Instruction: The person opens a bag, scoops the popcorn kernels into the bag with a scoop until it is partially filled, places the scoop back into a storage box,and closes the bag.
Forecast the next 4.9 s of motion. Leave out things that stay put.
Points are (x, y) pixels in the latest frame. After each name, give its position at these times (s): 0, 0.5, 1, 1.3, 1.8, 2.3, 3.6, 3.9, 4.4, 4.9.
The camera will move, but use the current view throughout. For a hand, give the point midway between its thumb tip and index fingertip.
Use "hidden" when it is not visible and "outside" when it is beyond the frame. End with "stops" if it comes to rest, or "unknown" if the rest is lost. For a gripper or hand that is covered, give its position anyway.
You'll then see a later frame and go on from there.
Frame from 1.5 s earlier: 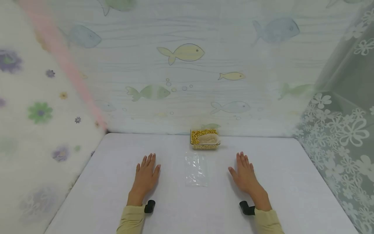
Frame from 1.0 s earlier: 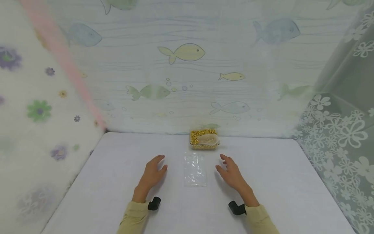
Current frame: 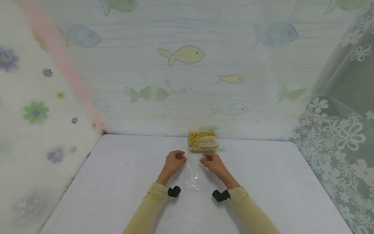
clear plastic zip bag: (195, 173) (195, 174) (190, 172) (190, 171) stops
right hand: (200, 158) (199, 158) (196, 156) (197, 156) (197, 154) (191, 158) (198, 155) (201, 153) (192, 157) (198, 155)

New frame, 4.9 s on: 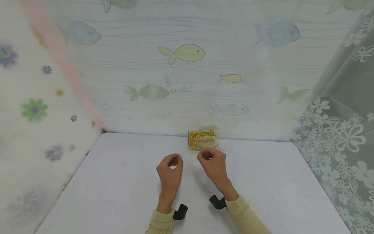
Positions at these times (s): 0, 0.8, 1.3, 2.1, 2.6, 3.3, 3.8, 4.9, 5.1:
clear plastic zip bag: (189, 168) (191, 167) (190, 167) (187, 164) (184, 155) (187, 167) stops
left hand: (179, 156) (184, 152) (180, 152) (179, 154) (176, 147) (176, 158) (178, 159) stops
right hand: (198, 154) (193, 156) (194, 156) (192, 154) (189, 147) (191, 157) (192, 154) (190, 156) (193, 154)

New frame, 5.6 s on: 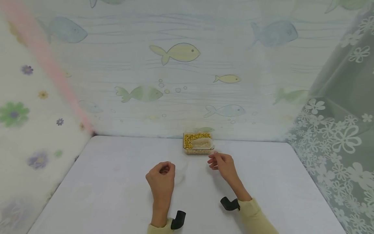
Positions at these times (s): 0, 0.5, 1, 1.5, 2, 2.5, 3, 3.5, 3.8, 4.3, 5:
translucent plastic scoop: (202, 143) (202, 143) (202, 142) (202, 142) (206, 137) (211, 137) (210, 139) (207, 139) (204, 140) (201, 137) (202, 137)
right hand: (210, 154) (219, 145) (218, 139) (212, 137) (214, 133) (216, 131) (218, 134) (220, 135) (217, 138) stops

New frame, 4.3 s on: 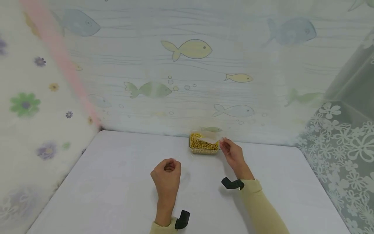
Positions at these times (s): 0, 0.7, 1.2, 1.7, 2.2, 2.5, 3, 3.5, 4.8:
translucent plastic scoop: (209, 137) (209, 137) (210, 138) (207, 144) (204, 153) (203, 155) (202, 154) (206, 155) (221, 142)
right hand: (223, 138) (224, 138) (227, 139) (226, 141) (222, 146) (220, 147) (217, 148) (223, 149) (233, 139)

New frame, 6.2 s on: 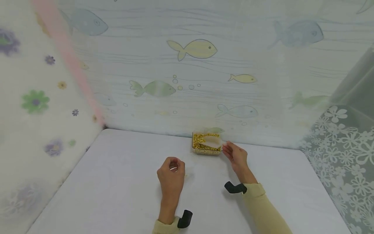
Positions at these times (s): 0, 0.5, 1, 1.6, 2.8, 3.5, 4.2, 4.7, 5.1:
translucent plastic scoop: (213, 141) (214, 140) (215, 141) (213, 144) (207, 161) (206, 161) (210, 154) (216, 145) (220, 143)
right hand: (226, 142) (229, 144) (233, 143) (232, 145) (224, 153) (220, 152) (229, 148) (235, 143) (229, 141)

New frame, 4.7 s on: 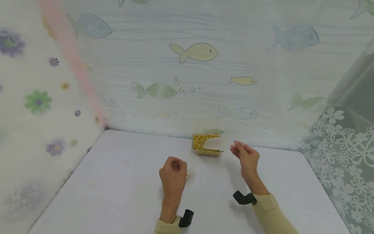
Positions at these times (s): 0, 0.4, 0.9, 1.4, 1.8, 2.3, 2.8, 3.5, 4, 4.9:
clear plastic zip bag: (189, 170) (189, 170) (189, 170) (188, 170) (186, 158) (186, 158) (186, 158) (186, 158) (186, 158) (185, 150)
translucent plastic scoop: (216, 144) (220, 142) (217, 142) (216, 143) (214, 136) (212, 133) (212, 133) (212, 133) (210, 136) (200, 144)
left hand: (180, 162) (180, 162) (180, 162) (180, 162) (178, 150) (178, 150) (178, 150) (178, 150) (178, 151) (177, 141)
right hand: (234, 142) (228, 140) (226, 137) (227, 141) (227, 137) (227, 137) (227, 136) (228, 136) (227, 138) (216, 140)

